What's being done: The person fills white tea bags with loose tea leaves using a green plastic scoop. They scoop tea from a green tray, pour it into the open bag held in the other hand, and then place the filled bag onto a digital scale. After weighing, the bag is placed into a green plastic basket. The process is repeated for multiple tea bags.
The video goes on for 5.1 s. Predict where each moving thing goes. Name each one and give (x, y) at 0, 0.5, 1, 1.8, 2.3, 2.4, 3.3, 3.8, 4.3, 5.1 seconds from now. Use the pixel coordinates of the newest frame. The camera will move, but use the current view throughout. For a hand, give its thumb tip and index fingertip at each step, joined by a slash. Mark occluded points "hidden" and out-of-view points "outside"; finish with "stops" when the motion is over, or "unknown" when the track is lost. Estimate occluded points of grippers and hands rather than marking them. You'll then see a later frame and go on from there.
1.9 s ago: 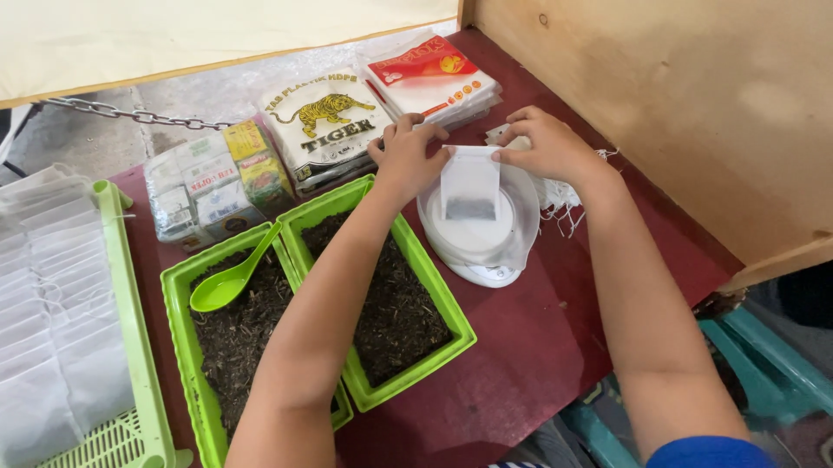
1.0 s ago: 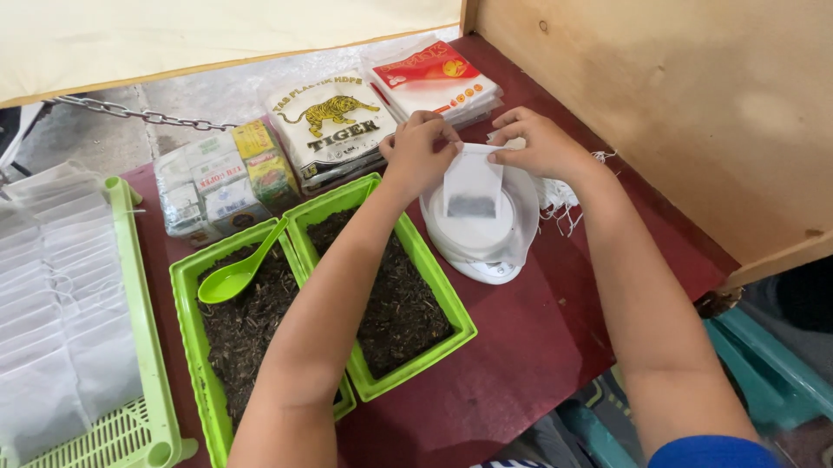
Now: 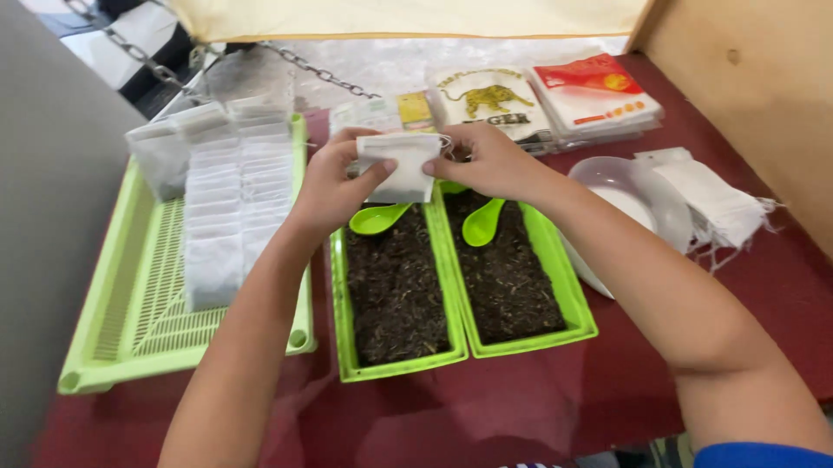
white tea bag: (398, 166) (213, 269) (186, 285) (159, 185) (165, 173) stops
left hand: (395, 171)/(390, 158) (199, 276)/(206, 272) (163, 291)/(179, 283) (120, 188)/(135, 181) (147, 171)/(132, 162) (156, 186)/(150, 166) (171, 198)/(149, 157) (306, 171)/(297, 130) (540, 181)/(535, 137) (698, 195)/(701, 190)
right hand: (425, 172)/(433, 168) (239, 243)/(234, 234) (207, 266)/(206, 265) (169, 164)/(169, 163) (184, 169)/(171, 140) (183, 179)/(173, 161) (197, 216)/(191, 192) (384, 179)/(359, 135) (655, 131)/(641, 123) (736, 219)/(721, 212)

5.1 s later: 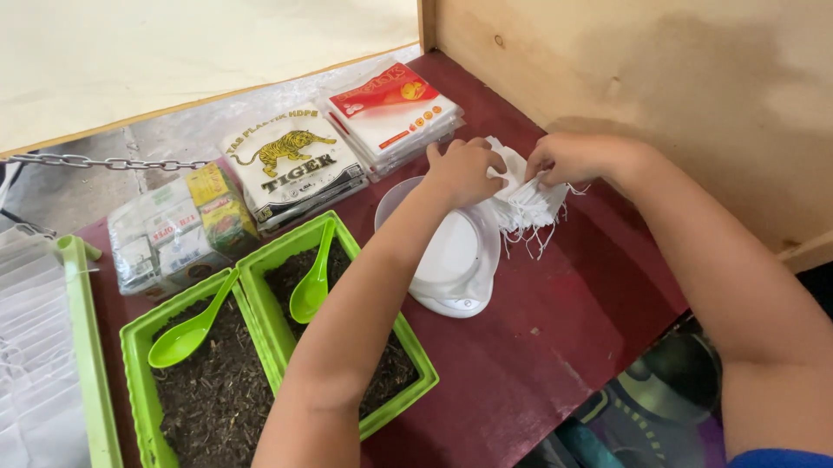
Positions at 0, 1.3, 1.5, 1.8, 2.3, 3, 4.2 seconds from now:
white tea bag: (512, 169) (408, 157) (305, 209) (176, 293) (155, 362) (190, 385) (147, 395)
left hand: (500, 182)/(504, 174) (378, 141)/(376, 144) (275, 186)/(271, 186) (157, 287)/(156, 288) (148, 385)/(134, 339) (152, 388)/(161, 386) (165, 425)/(120, 337)
right hand: (543, 190)/(531, 187) (438, 135)/(413, 141) (326, 182)/(305, 186) (226, 285)/(230, 275) (207, 326)/(220, 330) (219, 356)/(221, 351) (193, 377)/(201, 366)

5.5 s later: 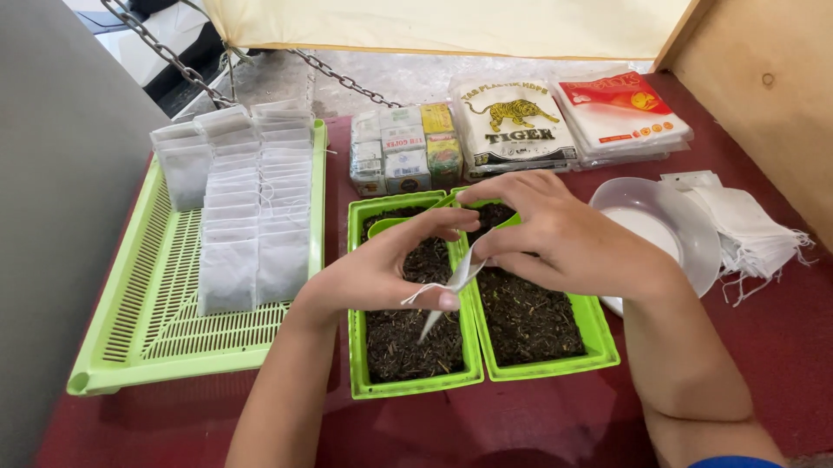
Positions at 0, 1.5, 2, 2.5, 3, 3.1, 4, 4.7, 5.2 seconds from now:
white tea bag: (450, 286) (430, 246) (436, 238) (449, 239) (449, 233) stops
green plastic scoop: (505, 236) (505, 236) (505, 236) (505, 236) (505, 236) (505, 236) (516, 259) (511, 289) (521, 243)
left hand: (455, 304)/(473, 221) (434, 274)/(456, 195) (447, 261)/(451, 188) (463, 260)/(459, 194) (459, 254)/(450, 189) (454, 253)/(447, 185) (472, 252)/(449, 185) (472, 251)/(449, 186) (464, 250)/(450, 191)
right hand: (488, 257)/(474, 263) (479, 241)/(459, 245) (457, 248)/(453, 250) (459, 243)/(461, 245) (493, 201)/(484, 192) (509, 204)/(500, 190) (524, 244)/(519, 234) (513, 270)/(505, 265) (539, 208)/(538, 217)

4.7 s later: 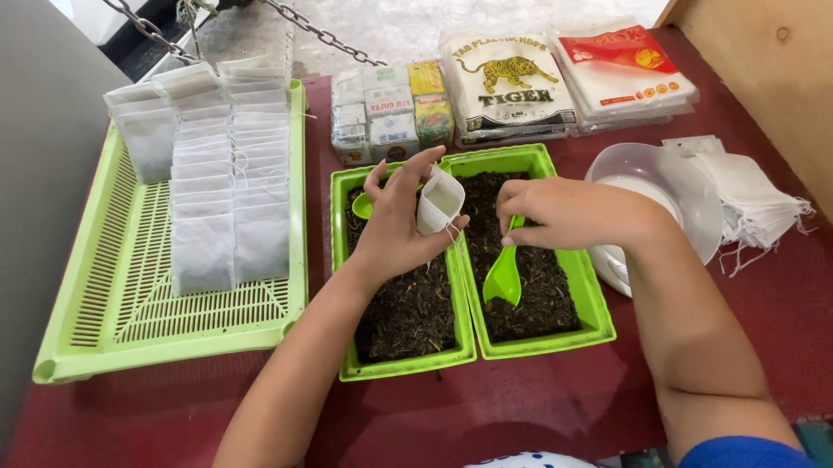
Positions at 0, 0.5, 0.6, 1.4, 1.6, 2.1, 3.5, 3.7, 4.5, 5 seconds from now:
white tea bag: (439, 203) (438, 203) (437, 203) (435, 209) (434, 210) (434, 212) (422, 203) stops
green plastic scoop: (506, 263) (519, 214) (518, 209) (500, 150) (495, 149) (492, 149) (516, 156) (527, 229) (516, 266) (522, 228)
left hand: (466, 223)/(441, 152) (458, 222)/(442, 158) (455, 223)/(442, 158) (459, 225)/(442, 154) (461, 224)/(442, 152) (460, 222)/(441, 151) (443, 197)/(423, 141) (443, 197)/(423, 141) (446, 207)/(422, 147) (445, 209)/(424, 150)
right hand: (509, 243)/(501, 237) (538, 176)/(537, 185) (539, 169)/(539, 173) (540, 122)/(543, 130) (535, 128)/(539, 127) (522, 144)/(527, 135) (548, 140)/(552, 139) (534, 211)/(538, 210) (514, 250)/(514, 245) (533, 202)/(541, 202)

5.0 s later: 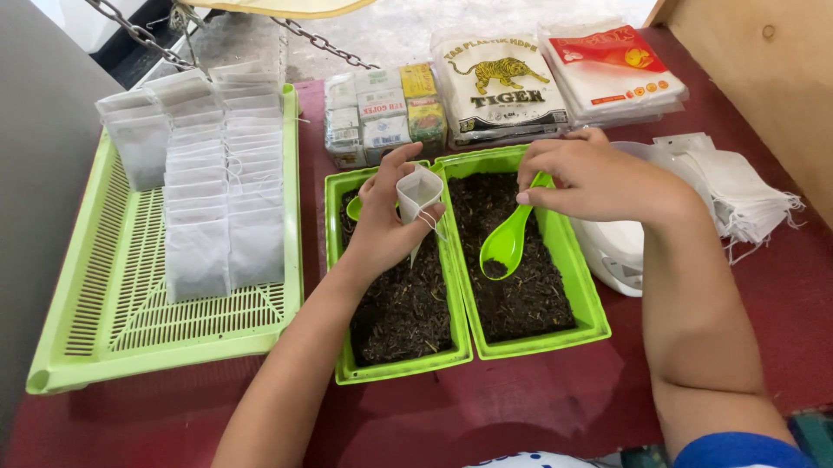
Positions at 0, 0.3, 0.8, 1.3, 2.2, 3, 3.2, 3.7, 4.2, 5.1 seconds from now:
green plastic scoop: (513, 227) (513, 209) (489, 153) (467, 151) (531, 236) (526, 262) (522, 234) (514, 183) (489, 148) (471, 150)
right hand: (525, 202)/(534, 201) (531, 167)/(533, 173) (526, 128)/(530, 130) (500, 152)/(503, 140) (540, 225)/(544, 222) (525, 244)/(525, 238) (526, 208)/(536, 214) (548, 142)/(548, 154) (531, 122)/(532, 127) (506, 139)/(508, 135)

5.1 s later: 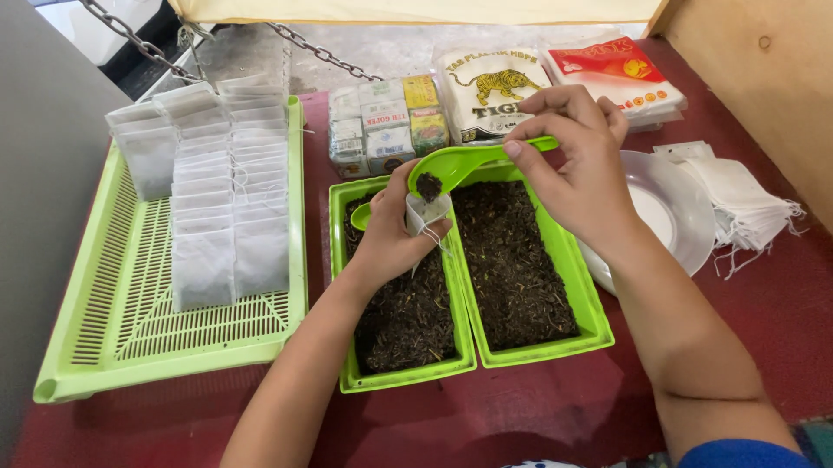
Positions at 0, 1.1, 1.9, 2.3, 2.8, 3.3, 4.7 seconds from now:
green plastic scoop: (472, 159) (505, 140) (527, 246) (523, 266) (526, 208) (499, 157) (508, 277)
right hand: (506, 148)/(509, 144) (543, 152)/(556, 137) (530, 234)/(536, 232) (522, 251)/(523, 245) (547, 148)/(551, 164) (547, 109)/(549, 115) (501, 256)/(517, 250)

